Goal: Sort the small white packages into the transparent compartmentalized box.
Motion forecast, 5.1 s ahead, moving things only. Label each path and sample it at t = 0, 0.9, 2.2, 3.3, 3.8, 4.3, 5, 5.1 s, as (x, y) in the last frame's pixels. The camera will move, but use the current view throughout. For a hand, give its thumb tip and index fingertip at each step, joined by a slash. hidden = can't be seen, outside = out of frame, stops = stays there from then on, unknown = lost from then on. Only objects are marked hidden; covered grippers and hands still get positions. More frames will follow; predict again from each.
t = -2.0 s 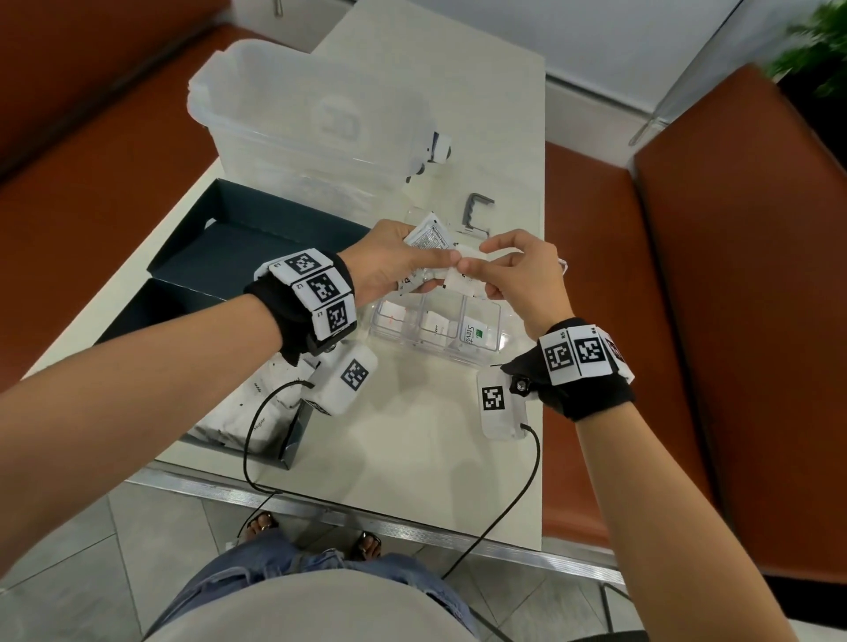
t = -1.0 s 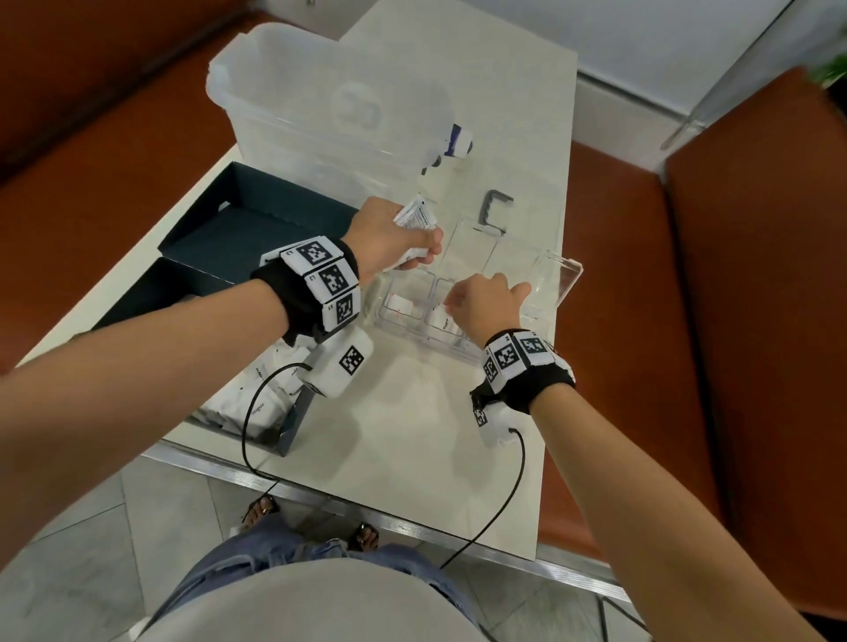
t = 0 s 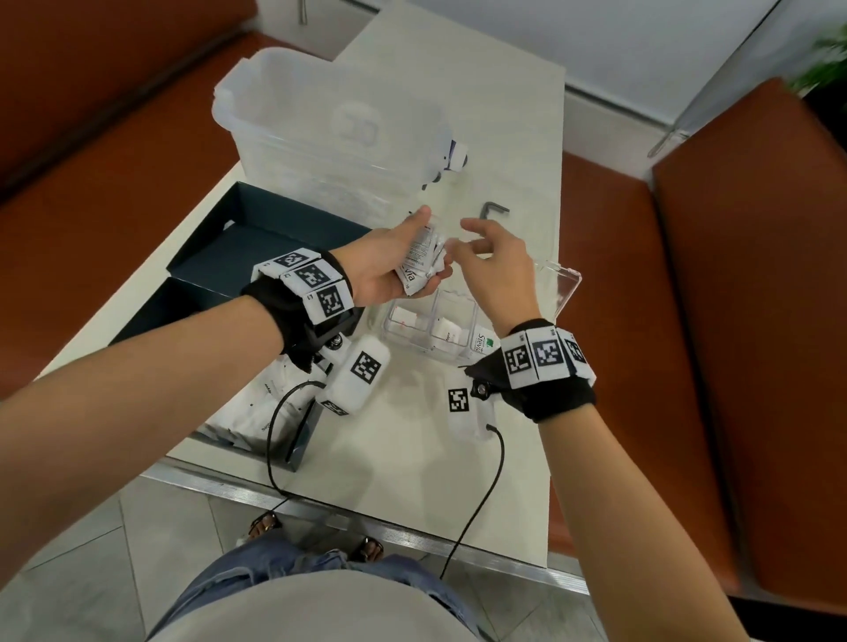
bunch of small white packets: (421, 257) (439, 255) (443, 265) (468, 277) (462, 272) (450, 269) (456, 267) (457, 269)
white Stevia packet: hidden (480, 260) (485, 337) (489, 343) stops
white Stevia packet: hidden hidden hidden (497, 256) (491, 279) (481, 284) (490, 282) (491, 282)
left hand: (428, 205)/(444, 244) (468, 265)/(464, 256) (471, 276)/(466, 266) (459, 276)/(485, 269) (475, 277)/(480, 269) (480, 278)/(469, 267) (488, 270)/(486, 268) (490, 270)/(487, 267)
right hand: (452, 234)/(460, 220) (503, 277)/(494, 257) (480, 345)/(477, 321) (508, 255)/(514, 252) (502, 267)/(494, 255) (489, 279)/(487, 266) (499, 271)/(499, 266) (501, 268)/(503, 260)

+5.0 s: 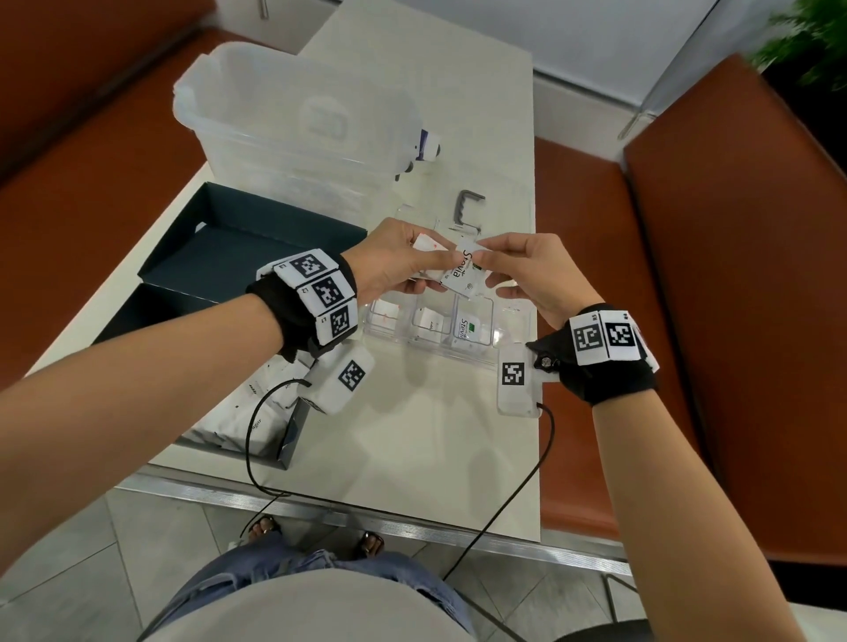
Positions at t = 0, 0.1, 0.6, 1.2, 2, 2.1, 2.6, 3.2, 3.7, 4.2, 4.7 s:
bunch of small white packets: (431, 255) (433, 257) (432, 261) (432, 260) (437, 262) (439, 260) (422, 248) (418, 257) (414, 277) (364, 264) (341, 253)
white Stevia packet: (464, 267) (466, 268) (468, 323) stops
white packet with red print: hidden hidden hidden hidden (450, 256) (452, 255) (457, 245) (447, 245) (441, 250) (415, 258) (387, 308)
left hand: (463, 256)/(461, 254) (465, 256)/(462, 254) (446, 255)/(447, 252) (446, 254)/(447, 252) (443, 238)/(446, 256) (435, 247)/(446, 257) (444, 246)/(444, 238) (420, 221)/(440, 244) (430, 242)/(443, 259) (377, 238)/(391, 244) (346, 236)/(361, 238)
right hand: (474, 256)/(474, 252) (476, 254)/(478, 246) (477, 307)/(472, 306) (460, 322)/(460, 312) (472, 284)/(469, 285) (489, 249)/(480, 254) (470, 252)/(466, 250) (456, 253)/(461, 241) (451, 256)/(453, 241) (431, 239)/(430, 232) (394, 290)/(387, 292)

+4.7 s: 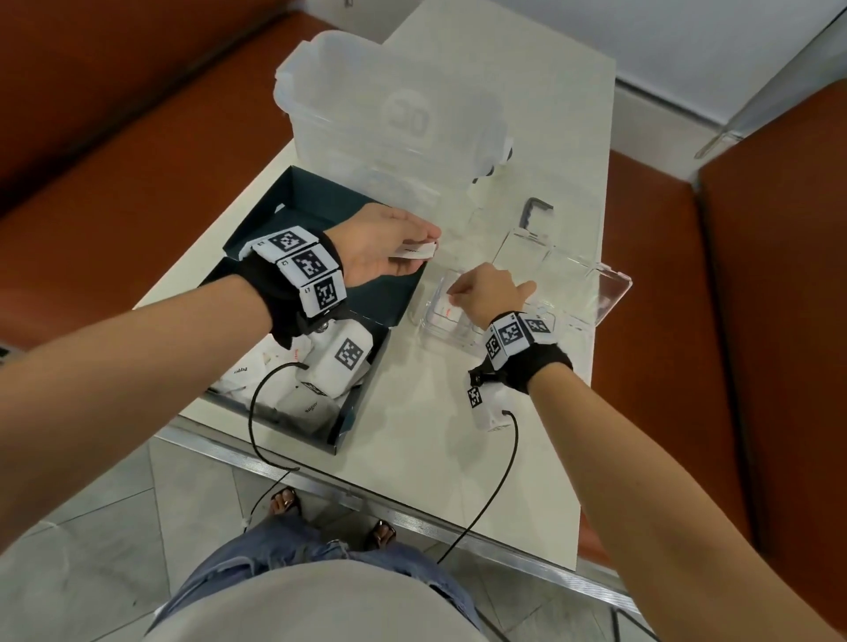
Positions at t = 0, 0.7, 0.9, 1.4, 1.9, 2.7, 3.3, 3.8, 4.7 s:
bunch of small white packets: (416, 250) (440, 253) (442, 245) (496, 258) (494, 321) (483, 329) hidden hidden hidden
left hand: (424, 234)/(437, 238) (438, 259)/(440, 239) (445, 244)/(444, 229) (496, 261)/(489, 245) (477, 257)/(483, 252) (464, 260)/(471, 255) (366, 240)/(375, 237) (217, 280)/(220, 260) (219, 276)/(213, 267)
right hand: (457, 292)/(449, 294) (439, 303)/(452, 300) (447, 291)/(451, 289) (516, 248)/(513, 243) (516, 302)/(498, 301) (494, 332)/(495, 315) (411, 292)/(403, 287) (307, 356)/(322, 327) (229, 350)/(245, 321)

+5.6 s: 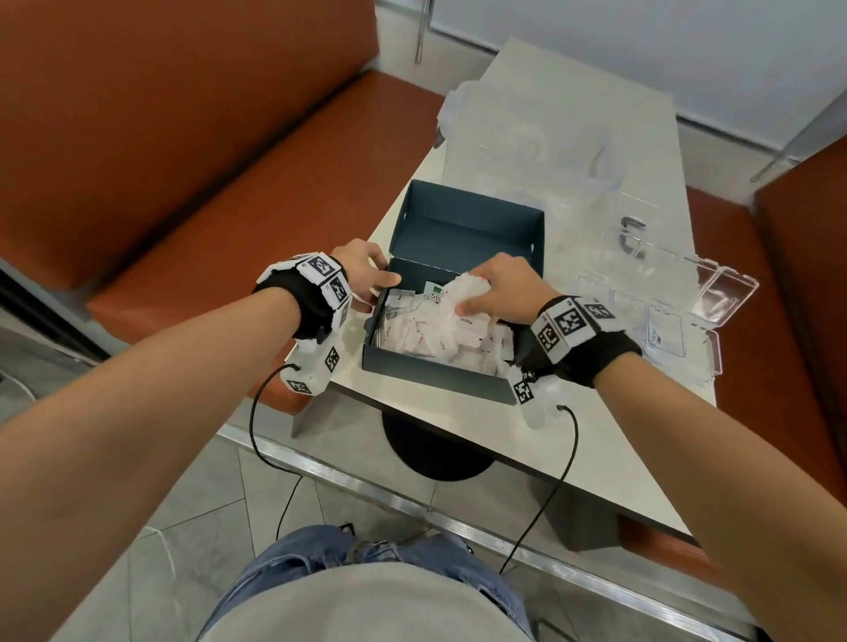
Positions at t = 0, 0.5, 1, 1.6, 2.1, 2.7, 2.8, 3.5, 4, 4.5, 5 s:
handful of small white packets: (463, 299) (561, 226) (625, 261) (658, 279) (639, 281) (603, 258) (600, 255) (596, 259) (602, 260) (580, 242) (594, 245)
white packet with black print: hidden hidden hidden hidden (660, 280) (647, 281) (633, 289) (621, 317) (634, 324) stops
left hand: (399, 278)/(388, 272) (532, 164)/(523, 199) (658, 223)/(675, 246) (648, 246)/(672, 263) (643, 270)/(650, 278) (618, 267)/(622, 260) (615, 265)/(619, 256) (613, 267)/(617, 260) (626, 277)/(625, 264) (612, 248)/(612, 238) (626, 248)/(614, 253)
right hand: (454, 308)/(470, 299) (560, 220)/(558, 217) (636, 233)/(613, 246) (657, 283)/(670, 263) (662, 283)/(650, 269) (667, 273)/(658, 274) (655, 284)/(645, 287) (637, 301)/(637, 290) (636, 260)/(634, 260) (626, 279)/(625, 274) (633, 274)/(633, 276)

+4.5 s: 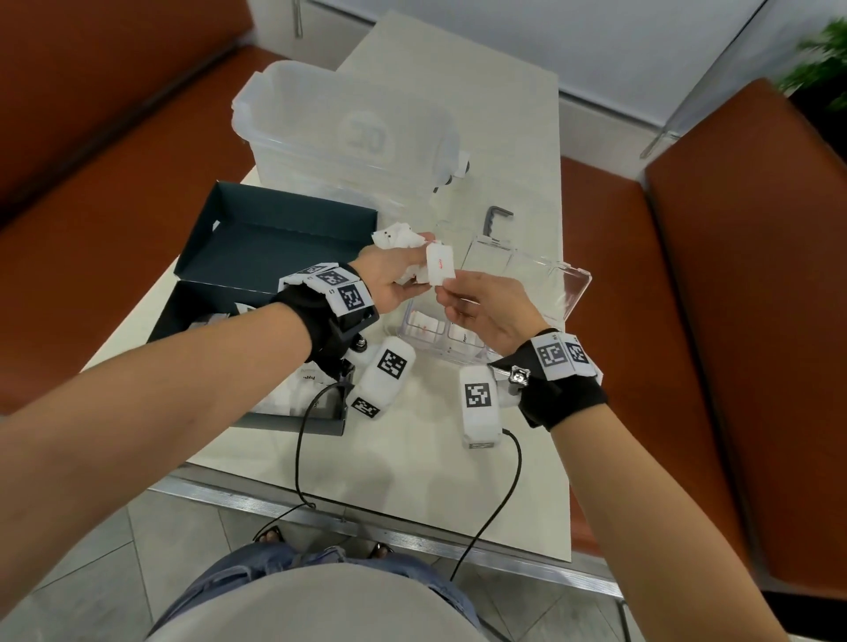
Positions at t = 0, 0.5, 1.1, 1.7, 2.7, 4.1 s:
handful of small white packets: (400, 246) (412, 249) (401, 243) (383, 242) (414, 249) (381, 233)
white packet with red print: (441, 263) (454, 259) (441, 272) (422, 319) (423, 322) hidden
small white packet: hidden hidden hidden hidden (442, 251) (422, 316)
left hand: (435, 251)/(433, 240) (442, 251)/(436, 256) (425, 264)/(423, 263) (411, 254)/(407, 255) (421, 259)/(435, 250) (393, 247)/(391, 231)
right hand: (446, 286)/(447, 279) (455, 279)/(454, 282) (453, 259)/(449, 249) (433, 311)/(423, 301) (451, 244)/(450, 239) (448, 304)/(442, 307)

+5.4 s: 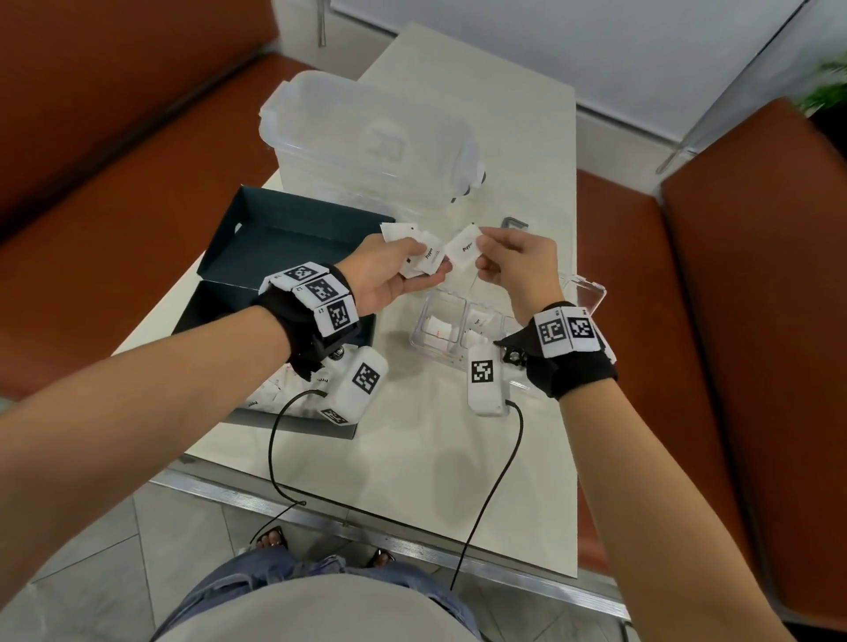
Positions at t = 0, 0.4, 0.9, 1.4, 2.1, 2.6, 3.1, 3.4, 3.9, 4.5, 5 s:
handful of small white packets: (413, 248) (419, 242) (429, 252) (416, 250) (415, 254) (411, 257) (411, 255) (410, 257) (428, 269) (423, 256) (423, 259)
white packet with black print: (463, 248) (449, 256) (455, 264) (494, 289) (486, 314) (482, 327) (478, 333) (476, 334) (474, 341) stops
white packet with black print: hidden hidden hidden hidden hidden hidden hidden hidden hidden (488, 261) (485, 315)
left hand: (424, 250)/(431, 247) (441, 241)/(450, 243) (454, 254)/(460, 255) (434, 250)/(440, 258) (433, 253)/(439, 259) (428, 255)/(433, 261) (428, 253)/(435, 260) (428, 254)/(435, 260) (439, 238)/(451, 267) (440, 269)/(450, 265) (439, 270)/(450, 266)
right hand: (482, 242)/(477, 235) (460, 248)/(462, 245) (462, 247)/(467, 250) (502, 274)/(498, 275) (492, 296)/(488, 297) (470, 326)/(476, 311) (492, 311)/(482, 310) (494, 311)/(488, 306) (463, 258)/(473, 249) (504, 249)/(499, 249) (498, 310)/(496, 312)

